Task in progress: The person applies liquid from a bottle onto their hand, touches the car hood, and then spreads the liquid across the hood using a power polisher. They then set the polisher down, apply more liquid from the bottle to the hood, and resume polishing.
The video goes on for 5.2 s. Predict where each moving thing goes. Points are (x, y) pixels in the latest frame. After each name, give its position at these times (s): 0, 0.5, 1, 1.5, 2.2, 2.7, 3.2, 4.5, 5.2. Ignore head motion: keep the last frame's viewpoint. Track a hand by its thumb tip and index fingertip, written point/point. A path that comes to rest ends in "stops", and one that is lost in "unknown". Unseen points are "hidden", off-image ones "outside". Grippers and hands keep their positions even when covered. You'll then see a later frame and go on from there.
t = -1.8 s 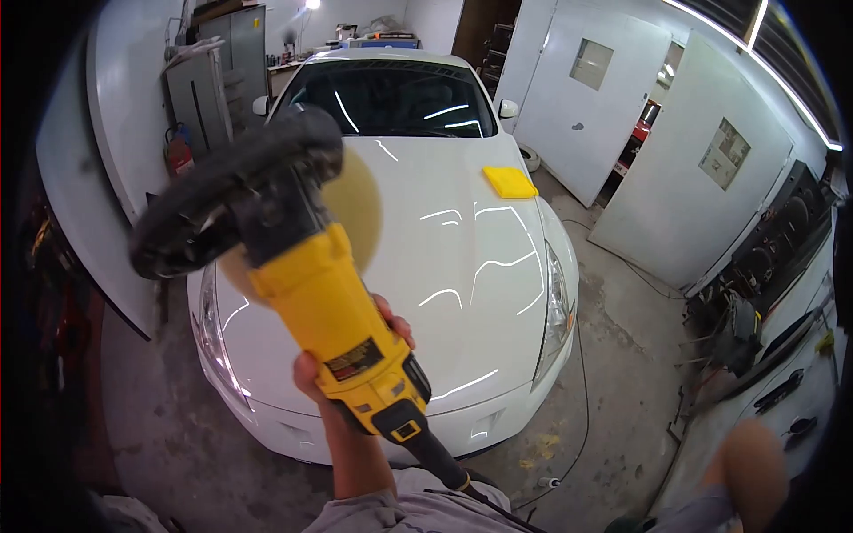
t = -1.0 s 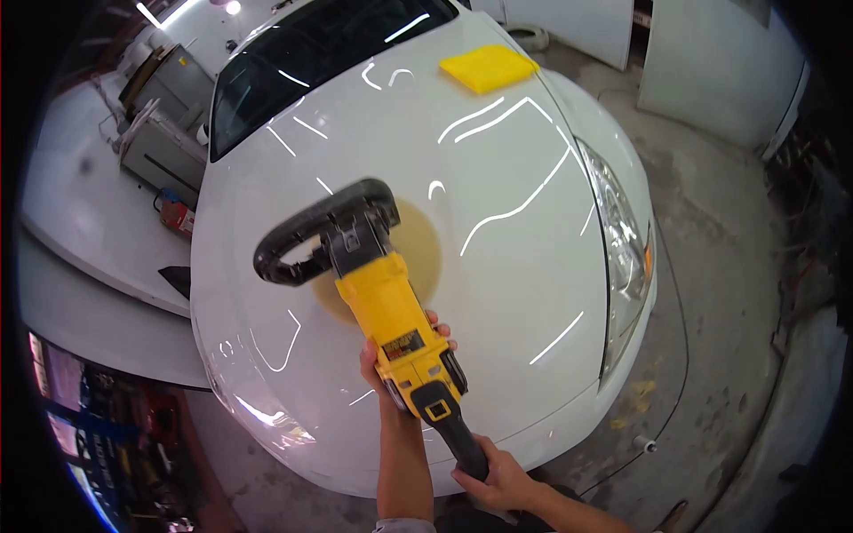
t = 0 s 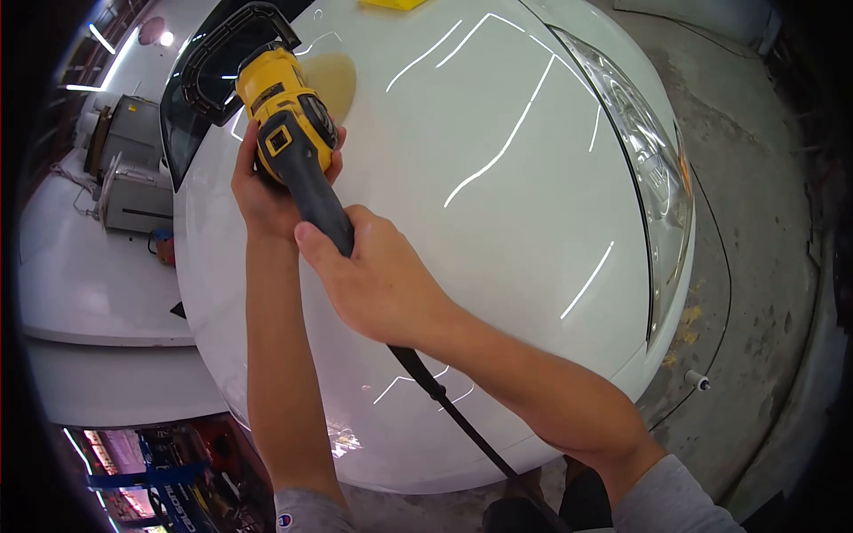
yellow and black power polisher: (272, 91) (284, 90) (293, 138) (304, 194) (328, 289) (362, 372) (372, 413) (276, 114) (289, 76)
left hand: (250, 125)/(308, 107) (251, 143)/(320, 136) (333, 254)/(345, 235) (349, 338)/(359, 322) (400, 438)/(405, 425) (444, 498)/(442, 475) (449, 521)/(442, 484) (298, 165)/(309, 186) (300, 124)/(305, 142)
right hand: (305, 228)/(335, 256) (303, 238)/(326, 260) (337, 346)/(354, 342) (353, 418)/(371, 404) (402, 496)/(406, 467) (440, 532)/(444, 509) outside/(454, 521) (283, 250)/(318, 254) (282, 196)/(316, 202)

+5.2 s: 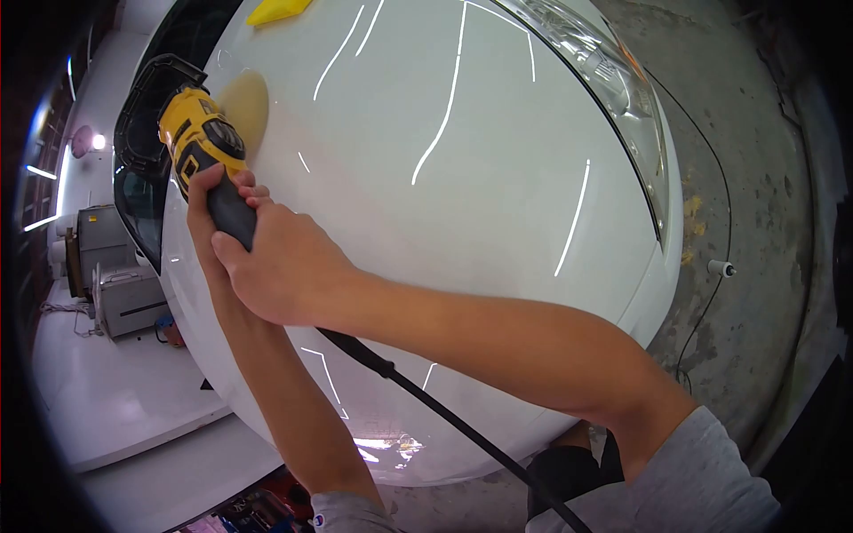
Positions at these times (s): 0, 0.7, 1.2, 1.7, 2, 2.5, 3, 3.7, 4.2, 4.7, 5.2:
yellow and black power polisher: (192, 123) (204, 181) (233, 235) (316, 346) (370, 409) (258, 267) (480, 360) (424, 296) (220, 265) (153, 212) (146, 155)
left hand: (220, 163)/(234, 178) (265, 257)/(281, 266) (316, 343)/(331, 344) (457, 471)/(455, 450) (497, 495)/(486, 475) (404, 387)/(366, 358) (566, 461)/(497, 428) (520, 479)/(446, 413) (341, 377)/(298, 322) (225, 228)/(239, 227) (197, 148)/(213, 156)
right hand: (226, 239)/(267, 231) (291, 353)/(328, 343) (357, 429)/(383, 401) (473, 512)/(477, 481) (501, 529)/(505, 498) (424, 459)/(432, 438) (542, 504)/(544, 474) (576, 466)/(581, 454) (416, 472)/(418, 429) (243, 316)/(283, 329) (194, 211)/(228, 237)

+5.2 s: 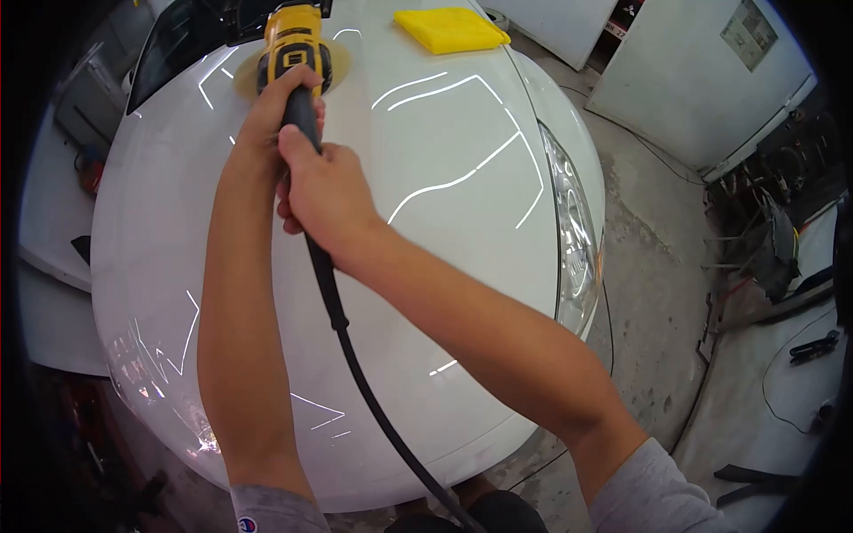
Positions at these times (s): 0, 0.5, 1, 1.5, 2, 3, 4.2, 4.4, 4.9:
yellow and black power polisher: (293, 29) (314, 16) (310, 34) (295, 106) (300, 227) (342, 460) (457, 465) (463, 412) (385, 181)
right hand: (288, 127)/(286, 175) (313, 99)/(311, 144) (318, 148)/(320, 194) (330, 319)/(331, 342) (357, 467)/(352, 456) outside outside outside/(456, 514) (424, 419)/(423, 425)

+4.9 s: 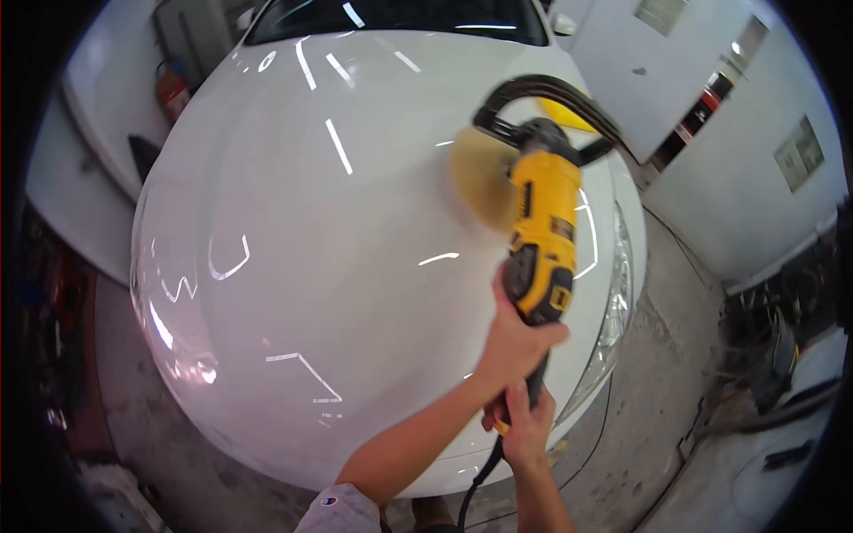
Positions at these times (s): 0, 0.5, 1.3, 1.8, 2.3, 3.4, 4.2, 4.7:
yellow and black power polisher: (545, 200) (572, 133) (543, 179) (444, 391) (395, 471) (533, 114) (483, 138) (451, 209)
left hand: (558, 324)/(506, 262) (545, 198)/(531, 199) (518, 292)/(507, 286) (441, 498)/(424, 459) outside/(374, 498) (519, 197)/(490, 179) (470, 242)/(447, 223) (435, 353)/(408, 314)
right hand: (517, 376)/(504, 388) (522, 235)/(508, 248) (465, 359)/(470, 344) (409, 522)/(424, 499) outside (472, 252)/(474, 247) (424, 311)/(432, 303) (378, 417)/(392, 407)

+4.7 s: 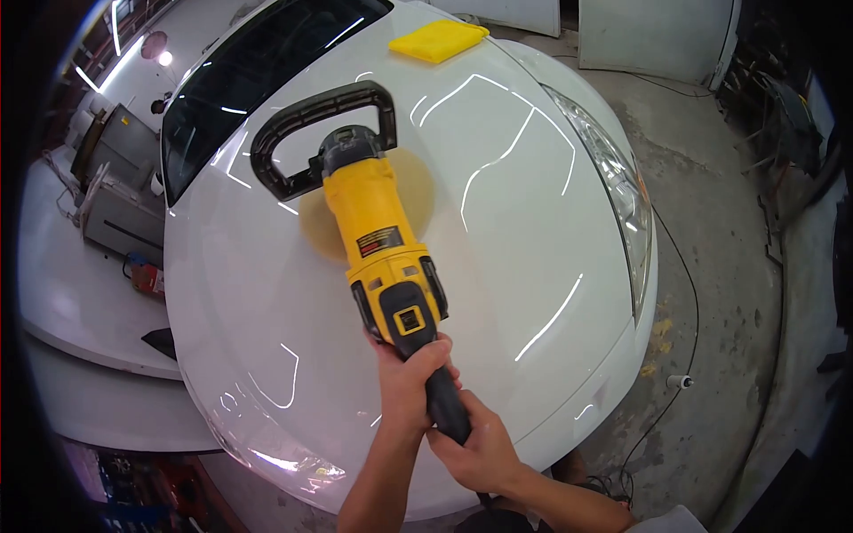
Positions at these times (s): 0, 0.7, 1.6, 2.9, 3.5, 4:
yellow and black power polisher: (367, 211) (458, 378) (435, 394) (289, 92) (292, 101) (306, 124)
left hand: (441, 343)/(403, 323) (519, 487)/(501, 465) (460, 525)/(435, 469) outside outside outside
right hand: (431, 430)/(443, 411) (496, 526)/(499, 503) outside/(455, 525) (275, 206)/(297, 185) (288, 233)/(305, 215) (309, 297)/(336, 255)

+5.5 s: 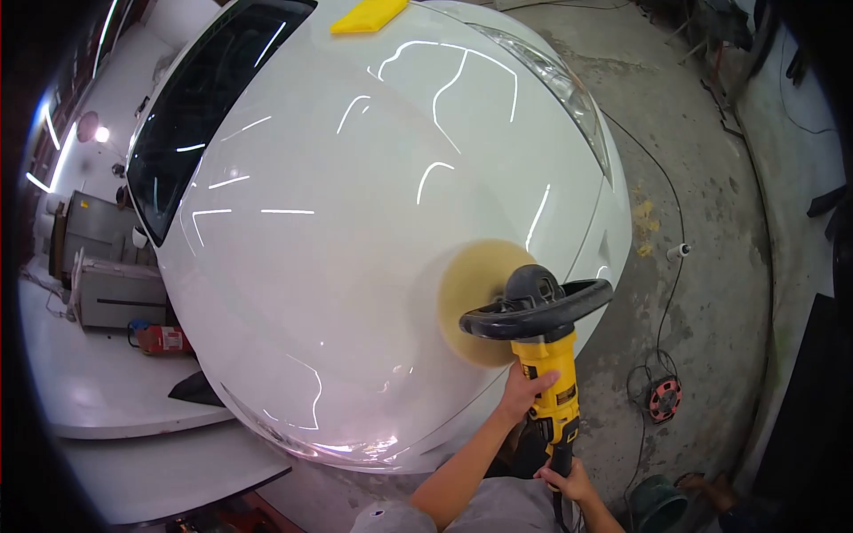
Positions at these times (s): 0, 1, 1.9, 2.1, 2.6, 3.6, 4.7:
yellow and black power polisher: (549, 366) (296, 138) (299, 48) (307, 57) (388, 134) hidden hidden
left hand: (557, 372)/(553, 352) (301, 162)/(334, 150) (295, 72)/(327, 68) (305, 88)/(342, 81) (417, 180)/(398, 175) unknown
right hand: (541, 473)/(543, 467) (380, 234)/(391, 243) (342, 93)/(340, 92) (362, 114)/(361, 106) (495, 254)/(493, 225) unknown

